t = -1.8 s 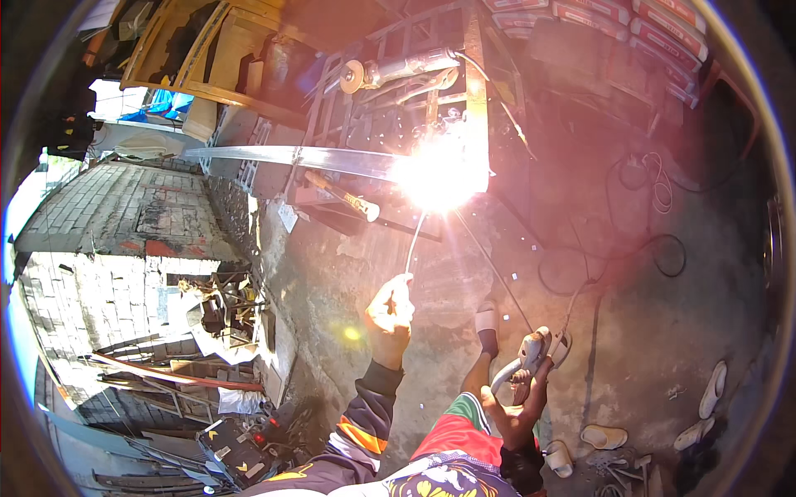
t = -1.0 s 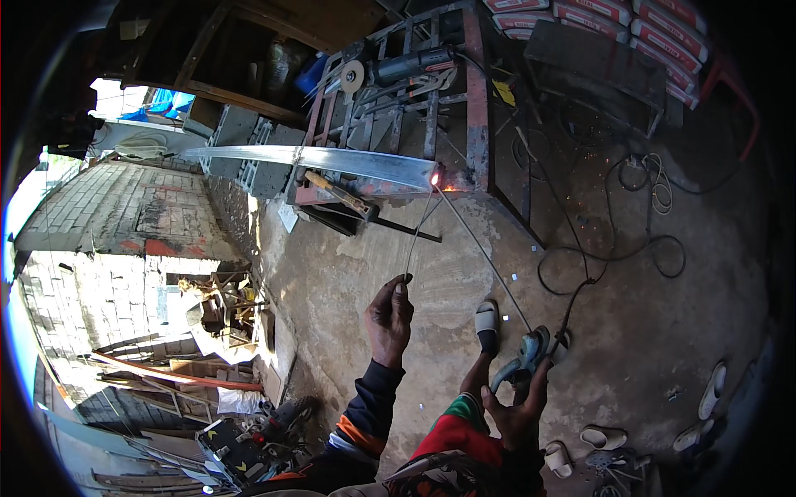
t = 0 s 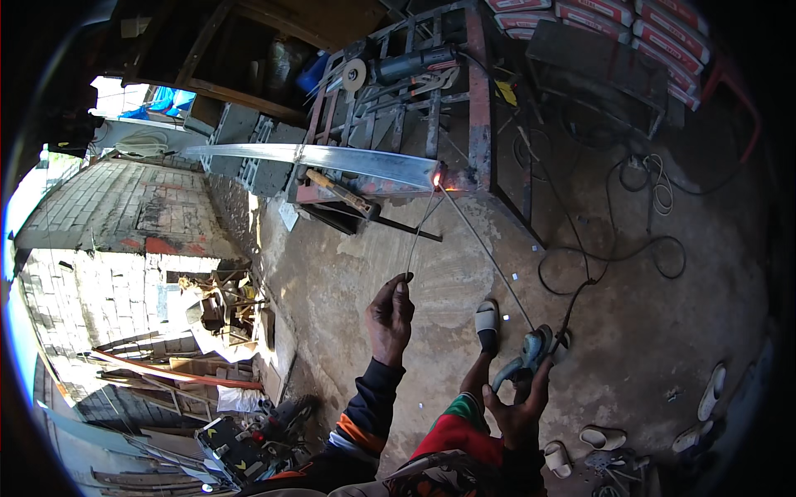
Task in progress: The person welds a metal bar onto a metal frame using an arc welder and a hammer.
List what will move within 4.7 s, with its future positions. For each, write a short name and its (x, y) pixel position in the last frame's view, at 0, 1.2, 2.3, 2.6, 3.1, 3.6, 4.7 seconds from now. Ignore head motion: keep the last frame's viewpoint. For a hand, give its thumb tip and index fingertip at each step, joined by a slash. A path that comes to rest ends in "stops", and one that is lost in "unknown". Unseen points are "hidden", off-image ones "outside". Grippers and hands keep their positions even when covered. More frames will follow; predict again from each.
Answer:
teal welding electrode holder: (529, 358) (506, 367) (525, 361) (525, 359) (524, 358) (526, 368) (519, 359)

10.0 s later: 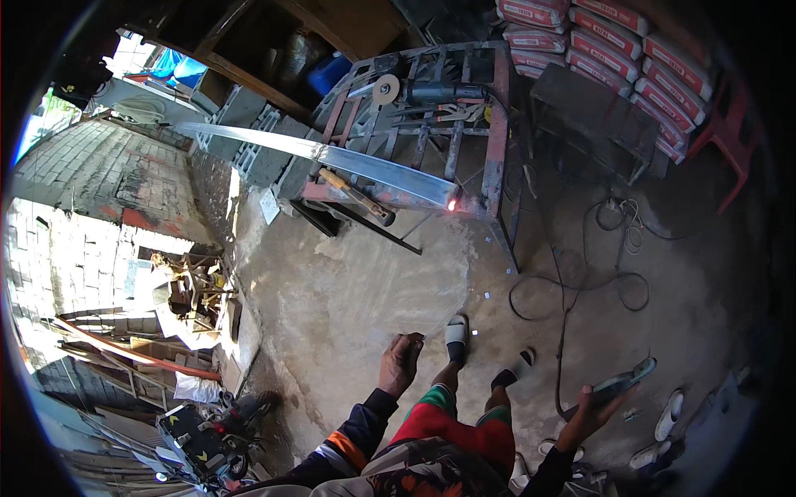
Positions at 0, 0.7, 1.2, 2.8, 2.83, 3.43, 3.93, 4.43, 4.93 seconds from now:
long silver metal bar: (313, 150) (313, 150) (313, 150) (324, 165) (328, 163) (313, 145) (335, 155) (337, 157) (329, 162)
teal welding electrode holder: (618, 385) (637, 294) (595, 145) (504, 57) stops
thin filler rod: (405, 177) (390, 133) (396, 140) hidden hidden hidden hidden hidden hidden
wooden-handled hammer: (357, 196) (357, 196) (357, 196) (357, 196) (357, 196) (357, 196) (357, 196) (355, 215) (414, 319)
left hand: (416, 341)/(417, 335) (359, 132)/(362, 129) (368, 141)/(375, 125) (327, 143)/(324, 148) (329, 143)/(326, 147) (341, 140)/(334, 142) (337, 146)/(341, 144) (338, 148)/(341, 146) (336, 149)/(333, 152)
right hand: (591, 388)/(633, 384) (627, 314)/(643, 306) (603, 187)/(621, 180) (596, 202)/(612, 196) (590, 245)/(605, 239) (447, 435)/(447, 433) (352, 251)/(360, 227) (354, 223)/(359, 209) (389, 347)/(400, 349)

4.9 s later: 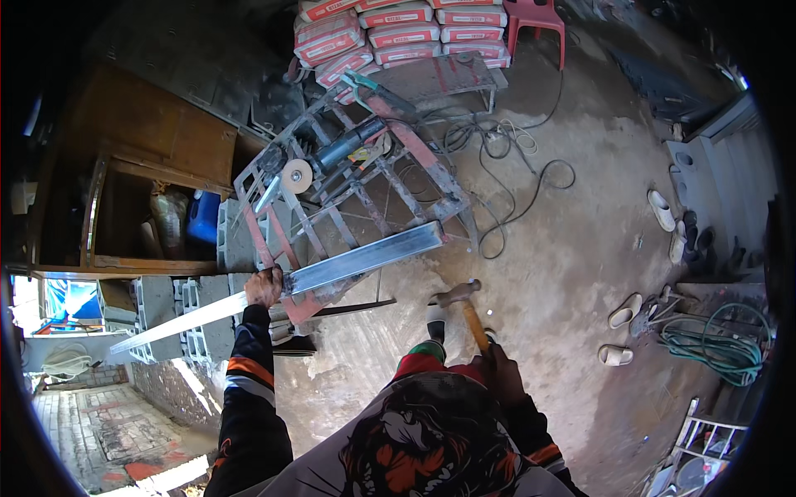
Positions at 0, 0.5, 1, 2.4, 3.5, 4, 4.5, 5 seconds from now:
wooden-handled hammer: (475, 326) (515, 309) (471, 281) (467, 276) (498, 296) (464, 292) (469, 294) (470, 304)
left hand: (278, 270)/(275, 276) (268, 263)/(262, 269) (260, 264)/(255, 270) (262, 263)/(256, 274) (275, 269)/(267, 268) (292, 293)/(280, 270) stops
right hand: (479, 363)/(485, 356) (505, 340)/(507, 340) (471, 300)/(480, 271) (471, 299)/(479, 269) (488, 315)/(498, 289) (461, 310)/(474, 284) (461, 311)/(475, 286) (468, 324)/(480, 298)

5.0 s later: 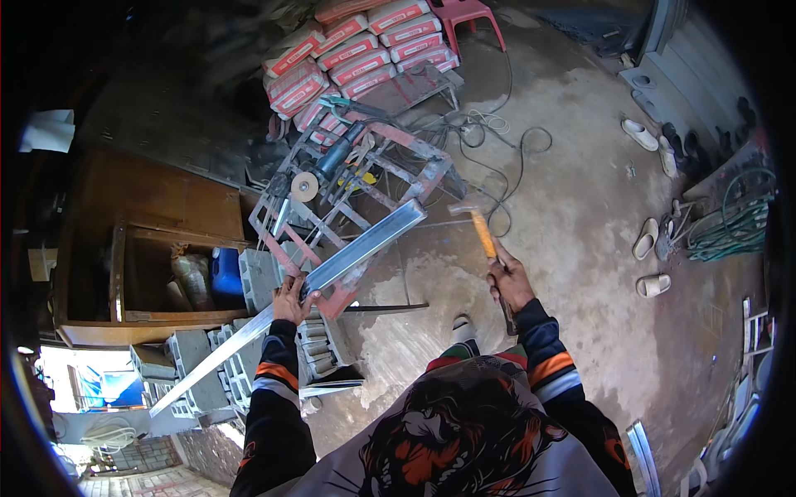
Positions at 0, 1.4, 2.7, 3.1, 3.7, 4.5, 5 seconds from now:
long silver metal bar: (300, 291) (290, 296) (281, 306) (279, 313) (287, 312) (294, 306) (286, 306)
wooden-handled hammer: (488, 246) (465, 220) (468, 251) (521, 281) (461, 226) (471, 217) (389, 195)
left hand: (319, 293)/(305, 276) (302, 267)/(300, 289) (288, 275)/(287, 298) (281, 284)/(276, 300) (282, 296)/(284, 304) (298, 282)/(295, 294) (307, 267)/(306, 283)
right hand: (492, 265)/(495, 240) (464, 242)/(464, 216) (477, 274)/(476, 248) (521, 307)/(521, 291) (475, 258)/(472, 231) (492, 237)/(482, 210) (423, 197)/(403, 180)

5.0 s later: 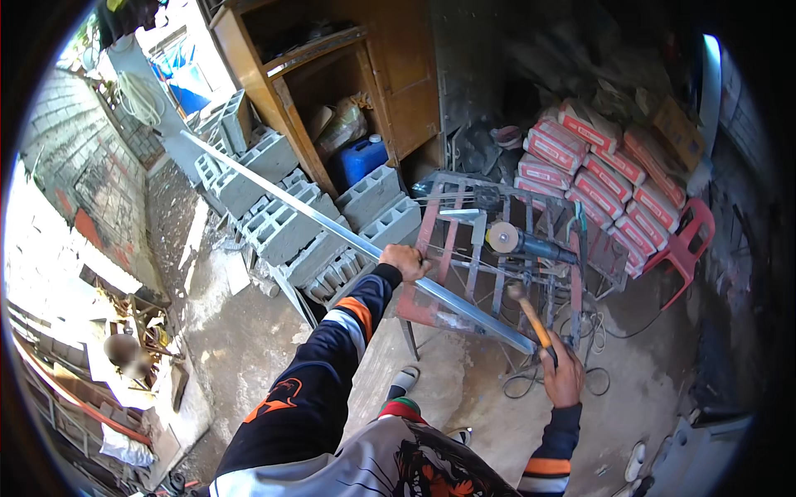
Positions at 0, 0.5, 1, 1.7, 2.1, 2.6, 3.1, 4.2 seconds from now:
long silver metal bar: (383, 257) (379, 251) (344, 232) (355, 249) (356, 284) (419, 388) (341, 448) outside
wooden-handled hammer: (536, 323) (461, 255) (454, 254) (474, 262) stops
left hand: (431, 264)/(413, 266) (439, 269)/(421, 272) (445, 266)/(433, 268) (297, 204)/(270, 210) (285, 198)/(288, 205) (256, 285)/(269, 278) (176, 443)/(174, 401) (279, 486)/outside
right hand: (547, 355)/(554, 332) (479, 272)/(472, 250) (450, 294)/(455, 271) (403, 293)/(409, 284) (445, 359)/(451, 345) (500, 425)/(505, 415) (496, 441)/(497, 424) unknown

